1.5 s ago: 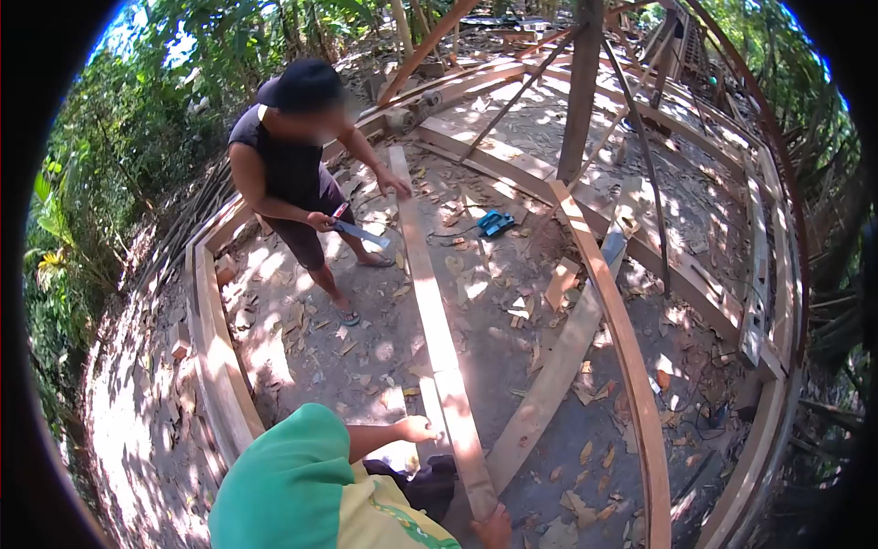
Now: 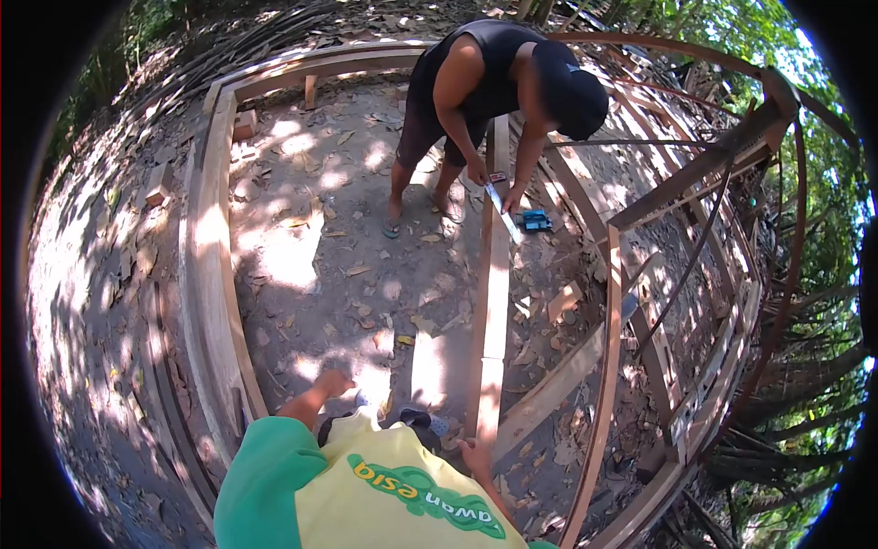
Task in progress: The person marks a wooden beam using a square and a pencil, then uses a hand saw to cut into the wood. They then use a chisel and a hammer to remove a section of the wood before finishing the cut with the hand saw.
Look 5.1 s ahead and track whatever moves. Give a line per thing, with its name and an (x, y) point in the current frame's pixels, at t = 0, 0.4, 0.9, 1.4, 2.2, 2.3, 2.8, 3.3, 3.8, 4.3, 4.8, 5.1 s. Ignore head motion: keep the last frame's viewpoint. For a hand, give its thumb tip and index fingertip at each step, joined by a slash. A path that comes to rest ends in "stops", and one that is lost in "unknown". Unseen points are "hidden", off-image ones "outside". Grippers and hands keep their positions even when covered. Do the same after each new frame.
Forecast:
long pale tapered wooden beam: (483, 432) (506, 409) (506, 409) (506, 409) (493, 384) (493, 382) (492, 382) (485, 384) (480, 385) (474, 387) (481, 381) (483, 381)
left hand: (354, 385)/(345, 382) (335, 363)/(331, 371) (399, 366)/(392, 374) (409, 377)/(399, 382) (400, 383)/(393, 391) (405, 379)/(397, 388) (416, 364)/(407, 371) (410, 378)/(400, 383) (413, 371)/(405, 379) (414, 372)/(403, 380) (406, 374)/(395, 378) (392, 386)/(382, 393)
right hand: (455, 441)/(464, 441) (441, 414)/(448, 417) (478, 406)/(480, 406) (491, 396)/(490, 399) (478, 408)/(484, 387) (479, 408)/(485, 387) (484, 405)/(492, 387) (481, 406)/(489, 386) (483, 405)/(489, 386) (480, 405)/(488, 385) (479, 409)/(478, 391) (481, 412)/(481, 389)

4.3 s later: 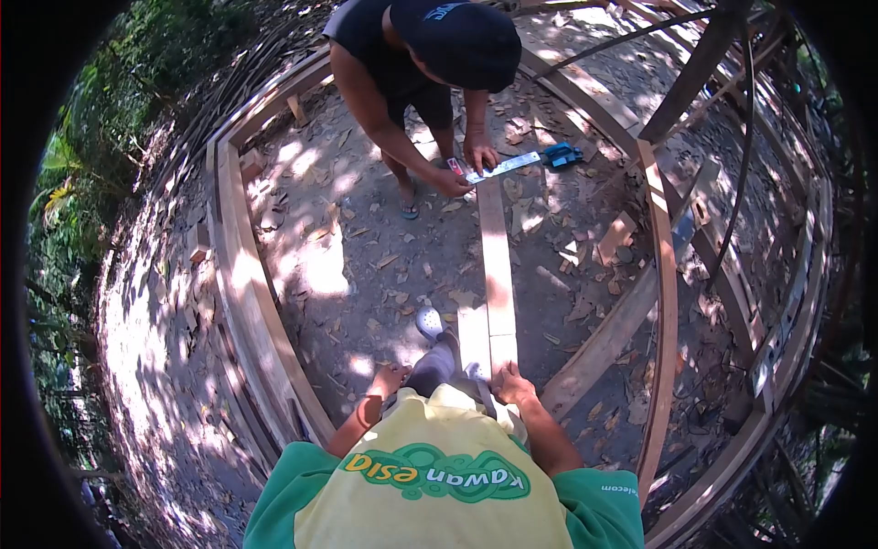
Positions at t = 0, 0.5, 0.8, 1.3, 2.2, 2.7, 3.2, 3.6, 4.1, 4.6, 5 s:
long pale tapered wooden beam: (505, 362) (522, 350) (527, 348) (497, 365) (510, 383) (529, 368) (519, 373) stops
left hand: (410, 366)/(405, 374) (397, 371)/(394, 374) (392, 383)/(389, 389) (409, 364)/(405, 371) (493, 324)/(488, 319) (487, 357)/(489, 349) (438, 349)/(443, 341) (394, 326)/(396, 319) (417, 484)/(424, 474) (401, 274)/(399, 273) (408, 263)/(404, 269)
right hand: (492, 390)/(504, 365) (504, 390)/(499, 371) (507, 391)/(507, 366) (491, 389)/(495, 372) (466, 420)/(462, 420) (370, 370)/(364, 365) (392, 428)/(386, 425) (433, 460)/(433, 455) (398, 495)/(390, 491) (483, 543)/(474, 543) (558, 536)/(549, 544)

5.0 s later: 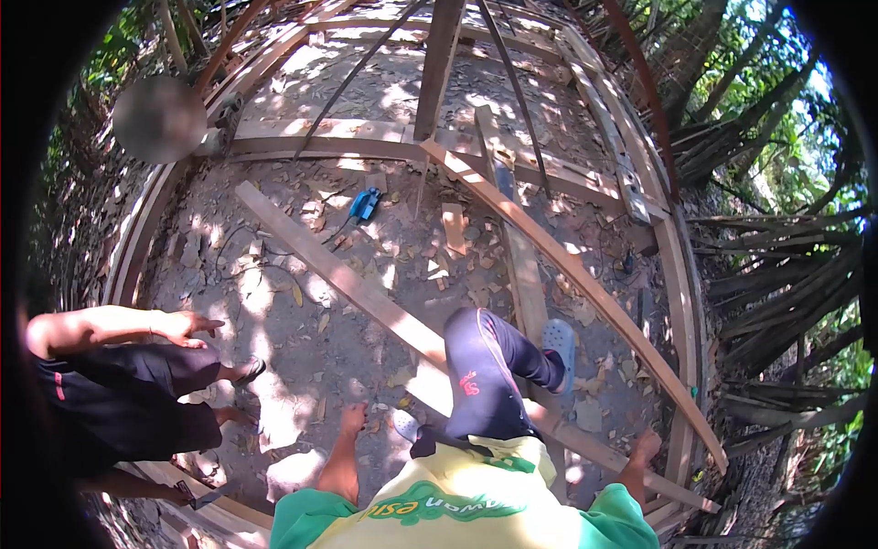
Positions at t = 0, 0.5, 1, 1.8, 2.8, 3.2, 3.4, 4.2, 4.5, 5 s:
reddish-orange wooden plank: (576, 270) (576, 270) (525, 258) (529, 286) (496, 286) (478, 288) (481, 291) (531, 244) (564, 260) (564, 260)
hand saw with wooden handle: (503, 178) (503, 178) (503, 178) (503, 178) (503, 178) (502, 182) (507, 186) (553, 173) (504, 174) (424, 183)
left hand: (367, 401)/(367, 407) (407, 358)/(404, 365) (439, 274)/(432, 288) (483, 231)/(473, 241) (471, 204)/(474, 214) (466, 207)/(468, 219) (466, 207)/(468, 220) (499, 174)/(498, 188) (505, 155)/(500, 170) (483, 194)/(465, 200)
right hand: (645, 426)/(646, 435) (558, 232)/(564, 234) (509, 219)/(519, 206) (527, 220)/(537, 232) (525, 208)/(531, 212) (508, 156)/(512, 162) (511, 159)/(516, 163) (548, 164)/(542, 164) (505, 158)/(493, 159) (447, 182)/(445, 181)

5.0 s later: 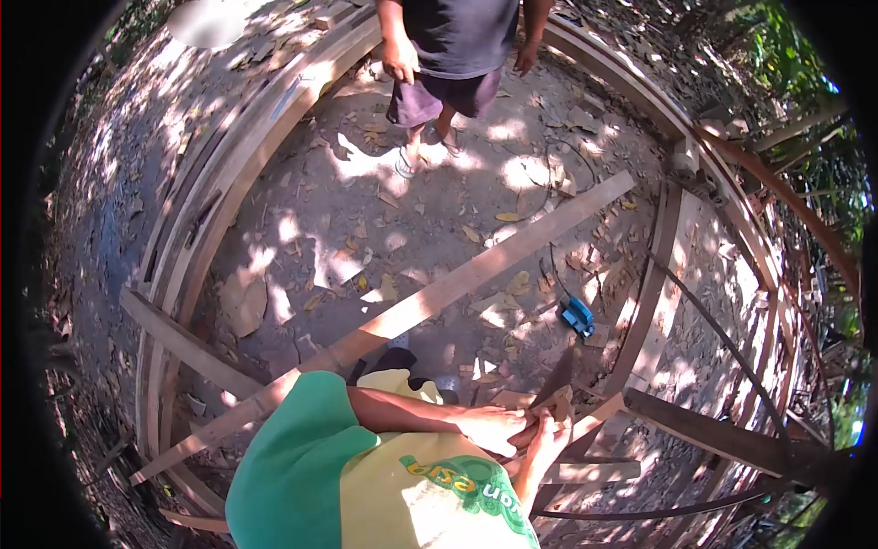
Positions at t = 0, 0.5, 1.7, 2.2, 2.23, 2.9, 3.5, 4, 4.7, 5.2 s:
long pale tapered wooden beam: (354, 346) (354, 346) (354, 346) (354, 346) (354, 346) (417, 311) stops
hand saw with wooden handle: (557, 387) (541, 377) (546, 283) (553, 250) (552, 249) (548, 261) (547, 271) (538, 270) stops
left hand: (511, 453)/(515, 429) (393, 347)/(384, 346) (421, 367)/(422, 378) (490, 296)/(470, 300) (490, 290)/(467, 293) (469, 262)/(454, 267) stops
right hand: (546, 415)/(550, 413) (556, 385)/(558, 388) (624, 285)/(609, 280) (612, 259)/(607, 259) (612, 258)/(607, 258) (607, 268)/(592, 257) (607, 282)/(592, 269) (598, 283)/(582, 269) (589, 280)/(574, 267) (597, 281)/(581, 268)

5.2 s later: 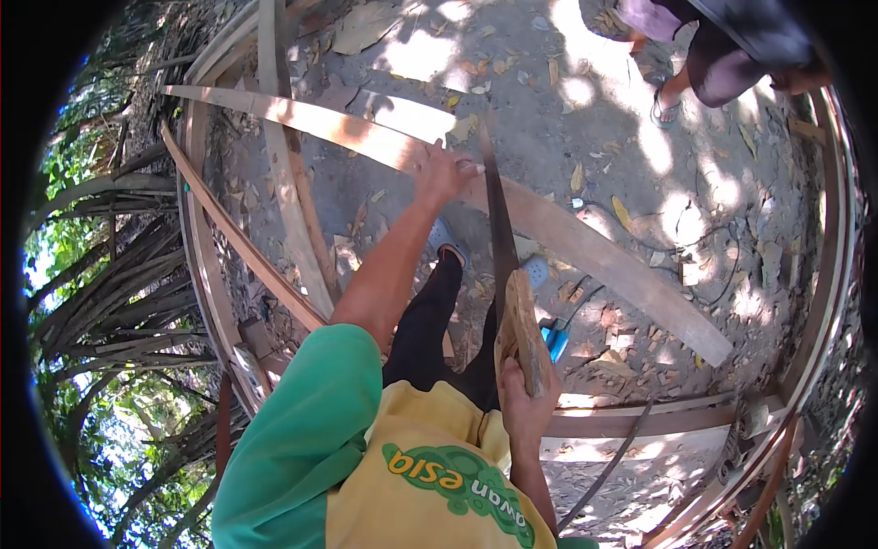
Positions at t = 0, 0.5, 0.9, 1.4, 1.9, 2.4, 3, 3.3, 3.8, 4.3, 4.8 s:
hand saw with wooden handle: (505, 258) (502, 219) (505, 254) (505, 264) (505, 265) (498, 185) (503, 192) (513, 202) (524, 211) (526, 219) (530, 221)
left hand: (479, 171)/(467, 158) (480, 173)/(469, 159) (480, 172)/(468, 158) (479, 173)/(470, 158) (481, 171)/(470, 155) (462, 154)/(417, 133) (457, 155)/(412, 135) (426, 193)/(394, 169) (443, 319)/(434, 311) (464, 303)/(454, 293) (467, 309)/(457, 301)
right hand: (509, 369)/(528, 333) (503, 310)/(518, 277) (509, 350)/(523, 319) (504, 358)/(523, 323) (505, 356)/(524, 323) (503, 261)/(516, 235) (514, 275)/(514, 277) (548, 279)/(543, 276) (571, 282)/(561, 275) (556, 287)/(556, 274) (554, 289)/(557, 275)

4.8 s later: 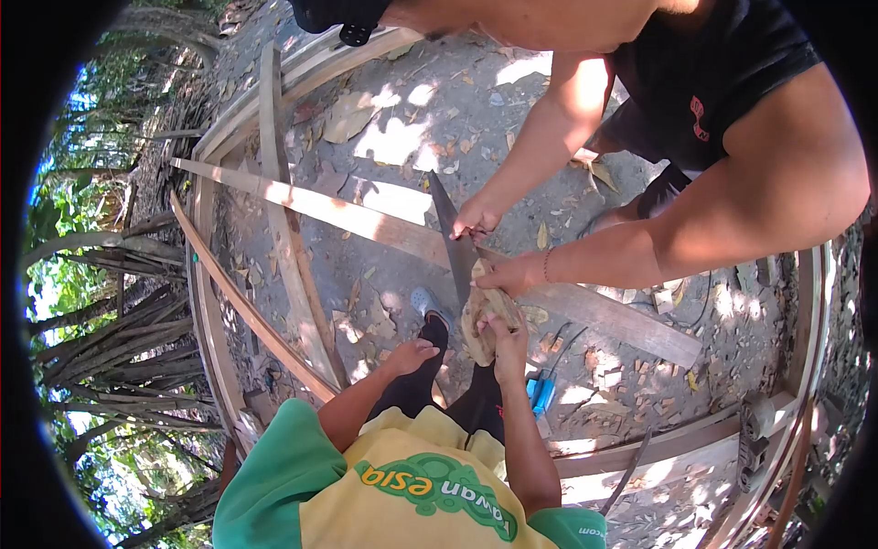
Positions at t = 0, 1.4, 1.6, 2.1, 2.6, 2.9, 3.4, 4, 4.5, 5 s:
hand saw with wooden handle: (465, 265) (503, 261) (491, 258) (479, 267) (485, 270) (487, 269) (488, 269) (485, 270) (480, 274) (480, 265)
left hand: (437, 350)/(432, 347) (445, 346)/(439, 346) (450, 344)/(446, 343) (445, 342)/(441, 344) (442, 348)/(436, 349) (446, 352)/(441, 352) (451, 349)/(448, 350) (452, 348)/(450, 348) (418, 296)/(414, 299) (422, 248)/(389, 231)
right hand: (490, 314)/(494, 305) (508, 327)/(520, 302) (499, 326)/(509, 300) (490, 334)/(500, 307) (498, 333)/(503, 310) (499, 329)/(501, 311) (502, 329)/(505, 308) (499, 333)/(504, 306) (492, 339)/(503, 312) (489, 325)/(502, 300)

